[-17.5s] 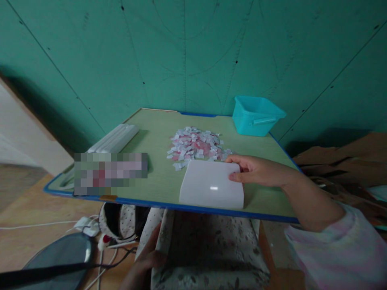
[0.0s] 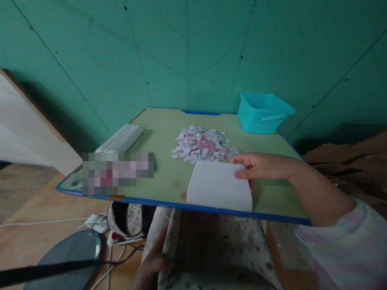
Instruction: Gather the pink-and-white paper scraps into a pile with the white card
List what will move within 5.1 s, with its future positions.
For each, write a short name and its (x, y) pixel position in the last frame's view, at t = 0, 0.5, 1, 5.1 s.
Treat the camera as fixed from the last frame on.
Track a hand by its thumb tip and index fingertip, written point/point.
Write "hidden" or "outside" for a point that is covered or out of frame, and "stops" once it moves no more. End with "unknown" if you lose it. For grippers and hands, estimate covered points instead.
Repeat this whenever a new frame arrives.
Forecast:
white plastic card: (220, 186) (212, 167) (189, 170) (194, 197)
patterned fabric bin: (218, 253) (209, 249) (183, 244) (200, 245)
left hand: (171, 261)/(176, 218) (159, 260)/(158, 216) (136, 259)/(143, 221) (149, 248)/(148, 220)
right hand: (235, 178)/(230, 175) (227, 161)/(227, 159) (201, 164)/(203, 161) (215, 183)/(210, 179)

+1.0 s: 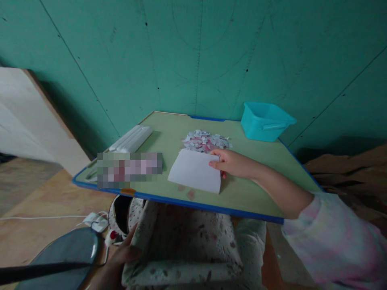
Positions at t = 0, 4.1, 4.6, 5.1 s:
white plastic card: (195, 171) (201, 194) (233, 127) (240, 141)
patterned fabric bin: (185, 243) (202, 245) hidden hidden
pile of pink-and-white paper scraps: (206, 142) (206, 142) (206, 142) (208, 150)
left hand: (141, 254)/(147, 219) (154, 244)/(153, 217) unknown
right hand: (207, 165)/(208, 163) (222, 182)/(216, 180) (253, 129)/(253, 126) (254, 134)/(251, 132)

